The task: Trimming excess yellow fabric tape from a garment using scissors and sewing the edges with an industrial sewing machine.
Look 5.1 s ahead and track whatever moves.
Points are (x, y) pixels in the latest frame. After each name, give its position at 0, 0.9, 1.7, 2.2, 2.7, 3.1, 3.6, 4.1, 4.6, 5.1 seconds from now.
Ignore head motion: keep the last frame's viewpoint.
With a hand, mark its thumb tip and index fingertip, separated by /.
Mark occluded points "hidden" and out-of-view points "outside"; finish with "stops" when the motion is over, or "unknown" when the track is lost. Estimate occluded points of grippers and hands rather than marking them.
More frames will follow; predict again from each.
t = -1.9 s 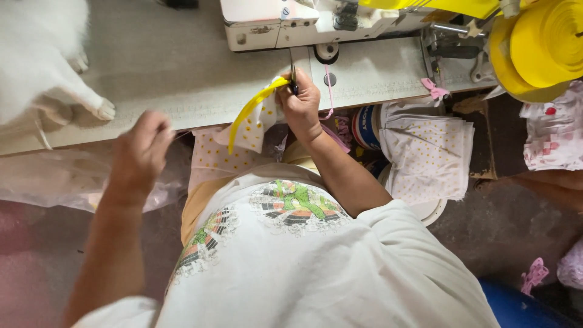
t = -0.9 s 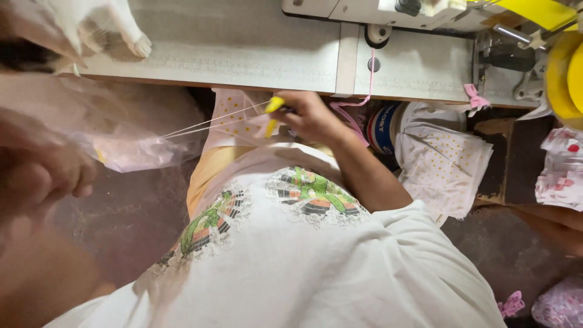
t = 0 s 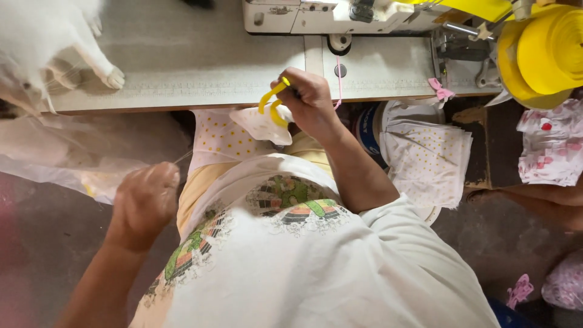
white polka-dot garment with yellow trim: (266, 120) (282, 101) (268, 107) (269, 106) (266, 114) (268, 119) (267, 122) (267, 121) (265, 126) (265, 129)
black thread snips: (291, 87) (334, 64) (303, 68) (308, 64) (300, 96) (285, 95) (285, 97) (281, 100) (280, 102) (281, 105)
left hand: (176, 177)/(169, 191) (262, 74)/(273, 46) (256, 86)/(262, 63) (258, 81)/(266, 85) (255, 83)/(263, 85) (268, 94)/(272, 92) (266, 101)/(272, 105) (264, 100)/(267, 99) (267, 110)/(272, 104) (266, 117)/(272, 109)
right hand: (274, 88)/(275, 93) (309, 60)/(301, 72) (285, 84)/(289, 80) (294, 77)/(294, 69) (290, 103)/(289, 85) (278, 100)/(275, 89) (278, 99)/(275, 90) (277, 103)/(272, 93) (275, 103)/(271, 97) (273, 107)/(271, 105)

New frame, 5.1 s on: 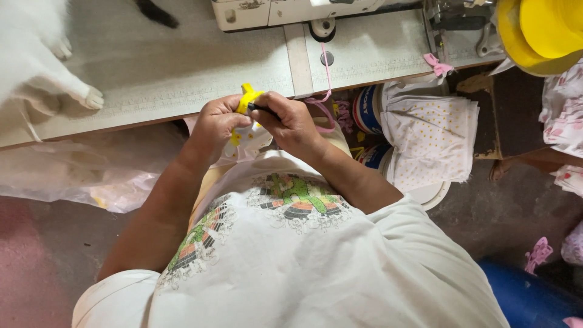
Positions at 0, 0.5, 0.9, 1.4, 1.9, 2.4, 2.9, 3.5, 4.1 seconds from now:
left hand: (249, 119)/(254, 111) (244, 107)/(246, 107) (249, 112)/(254, 109) (250, 115)/(254, 111) (244, 107)/(247, 107) (241, 113)/(245, 113) (245, 114)/(250, 113) (240, 114)/(240, 114) (247, 121)/(249, 120)

